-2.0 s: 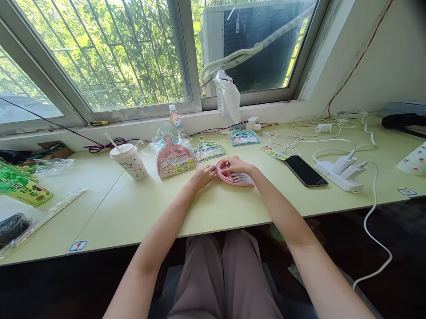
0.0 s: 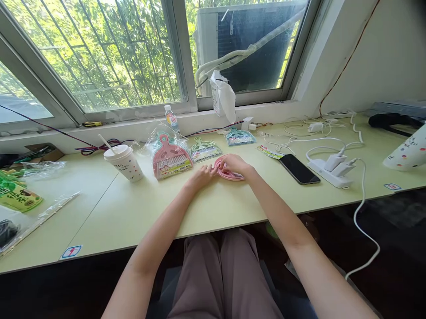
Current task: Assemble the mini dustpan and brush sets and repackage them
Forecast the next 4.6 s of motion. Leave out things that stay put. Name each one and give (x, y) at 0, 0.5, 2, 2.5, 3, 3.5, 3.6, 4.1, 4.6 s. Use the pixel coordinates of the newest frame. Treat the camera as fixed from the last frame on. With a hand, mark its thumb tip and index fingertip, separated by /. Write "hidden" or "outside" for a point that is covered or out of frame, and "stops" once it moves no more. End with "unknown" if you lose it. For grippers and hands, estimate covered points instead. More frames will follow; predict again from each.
pink mini dustpan and brush set: (228, 172) (228, 171) (210, 163) (208, 159) (206, 160) (208, 160) (208, 160) (210, 161) (212, 161)
colorful paper label card: (270, 152) (270, 152) (249, 155) (234, 163) (230, 165) (229, 166) (229, 166) (230, 164) (239, 158)
left hand: (210, 173)/(218, 167) (211, 173)/(219, 168) (201, 161)/(202, 157) (208, 164)/(198, 154) (198, 159)/(197, 156) (200, 160)/(199, 157) (201, 160)/(199, 156) (202, 161)/(200, 157) (207, 165)/(203, 155)
right hand: (223, 170)/(221, 171) (222, 170)/(219, 170) (244, 157)/(248, 153) (235, 160)/(236, 159) (230, 165)/(231, 162) (231, 166)/(229, 164) (231, 165)/(230, 164) (229, 166)/(231, 163) (238, 147)/(235, 148)

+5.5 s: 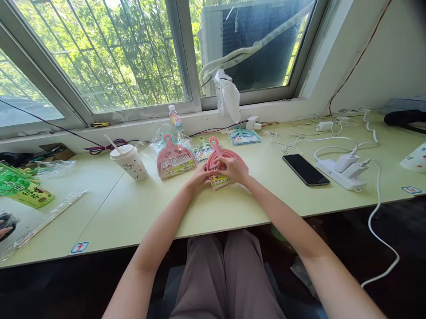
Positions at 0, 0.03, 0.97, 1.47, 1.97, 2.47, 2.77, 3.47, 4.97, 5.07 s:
pink mini dustpan and brush set: (224, 161) (224, 161) (213, 155) (213, 155) (214, 154) (216, 155) (217, 155) (223, 156) (223, 153) (221, 152)
colorful paper label card: (220, 180) (220, 180) (221, 162) (221, 161) (223, 160) (225, 159) (226, 159) (230, 157) stops
clear plastic bag: (163, 136) (163, 136) (163, 136) (163, 136) (163, 136) (164, 138) (166, 141) (185, 154) stops
left hand: (219, 171)/(219, 162) (219, 171)/(219, 161) (211, 165)/(206, 156) (211, 165)/(205, 156) (197, 154)/(195, 150) (176, 158)/(178, 151) (176, 160)/(177, 155) (174, 158)/(183, 160) (187, 165)/(193, 156) (185, 163)/(192, 154)
right hand: (216, 172)/(214, 165) (216, 171)/(214, 164) (223, 160)/(224, 156) (223, 159)/(223, 156) (223, 159)/(225, 155) (225, 158)/(227, 154) (227, 159)/(229, 155) (231, 159)/(233, 155) stops

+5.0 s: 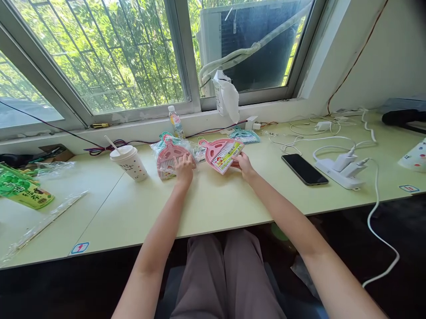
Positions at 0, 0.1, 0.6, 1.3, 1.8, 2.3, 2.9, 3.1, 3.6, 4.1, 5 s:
pink mini dustpan and brush set: (222, 153) (221, 152) (214, 158) (213, 159) (209, 165) (207, 166) (215, 150) (214, 151) (214, 150) (215, 151) (217, 147)
colorful paper label card: (230, 157) (229, 156) (223, 160) (222, 161) (218, 165) (216, 168) (225, 155) stops
clear plastic bag: (186, 152) (185, 153) (181, 160) (178, 160) (176, 157) (192, 156) (196, 138) (196, 138) (205, 142) (210, 145) (217, 146)
left hand: (186, 165)/(192, 156) (185, 163)/(191, 154) (192, 165)/(184, 152) (181, 163)/(177, 147) (175, 159)/(175, 147) (197, 159)/(202, 148) (186, 153)/(165, 145) (187, 151)/(172, 145) (208, 158)/(207, 155) (211, 159)/(213, 157) (215, 161)/(216, 157)
right hand: (231, 157)/(233, 154) (231, 156)/(233, 153) (223, 160)/(227, 156) (223, 160)/(225, 156) (219, 165)/(220, 159) (216, 166)/(218, 161) (225, 154)/(229, 152) stops

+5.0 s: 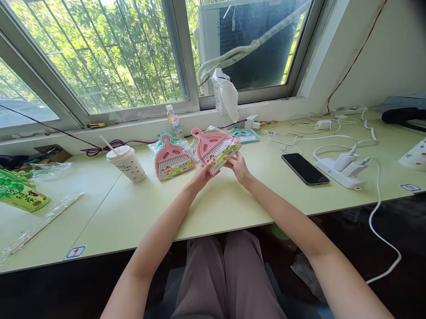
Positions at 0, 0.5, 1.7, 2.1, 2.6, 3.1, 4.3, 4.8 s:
pink mini dustpan and brush set: (216, 147) (217, 147) (216, 148) (215, 149) (216, 148) (212, 149) (209, 156) (215, 156)
colorful paper label card: (224, 157) (223, 157) (224, 157) (223, 158) (222, 157) (218, 157) (212, 162) (219, 160)
clear plastic bag: (216, 145) (217, 147) (216, 150) (215, 151) (216, 150) (213, 153) (210, 159) (216, 158)
left hand: (214, 161)/(215, 157) (211, 159)/(211, 156) (213, 162)/(210, 157) (214, 162)/(209, 157) (213, 162)/(208, 155) (206, 162)/(202, 154) (200, 162)/(201, 162) (213, 170)/(213, 167)
right hand: (224, 155)/(228, 151) (224, 155)/(229, 151) (223, 158)/(227, 152) (222, 158)/(227, 152) (225, 155)/(227, 150) (237, 147)/(231, 154) (228, 150)/(223, 154) (236, 147)/(228, 148)

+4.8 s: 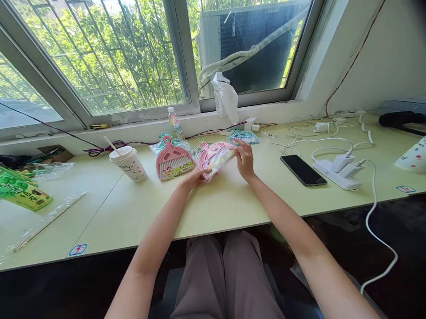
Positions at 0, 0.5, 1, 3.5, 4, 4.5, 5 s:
left hand: (213, 170)/(213, 168) (214, 173)/(211, 171) (212, 175)/(211, 163) (206, 165)/(201, 154) (202, 166)/(204, 156) (206, 167)/(207, 160) (204, 167)/(202, 160)
right hand: (235, 149)/(228, 149) (233, 151)/(229, 151) (232, 154)/(228, 150) (230, 158)/(228, 152) (225, 160)/(228, 153) stops

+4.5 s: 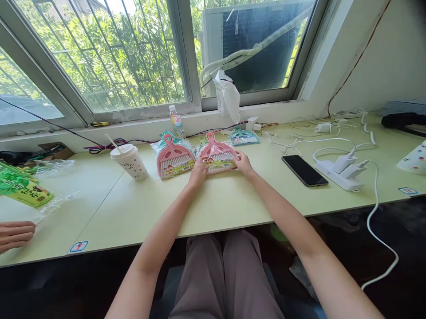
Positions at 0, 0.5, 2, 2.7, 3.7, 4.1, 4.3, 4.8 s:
colorful paper label card: (219, 164) (217, 164) (212, 157) stops
blue packaged dustpan and brush set: (244, 137) (244, 137) (244, 137) (242, 138) (245, 147) (255, 150) (252, 157) (250, 158)
left hand: (207, 166)/(208, 159) (205, 166)/(204, 159) (216, 174)/(212, 161) (217, 175)/(215, 159) (217, 175)/(216, 168) stops
right hand: (229, 159)/(232, 152) (228, 160)/(229, 153) (231, 151)/(235, 146) (232, 148)/(233, 143) (234, 158)/(236, 151) (243, 154)/(247, 156) (241, 149)/(245, 154) (238, 158)/(240, 155)

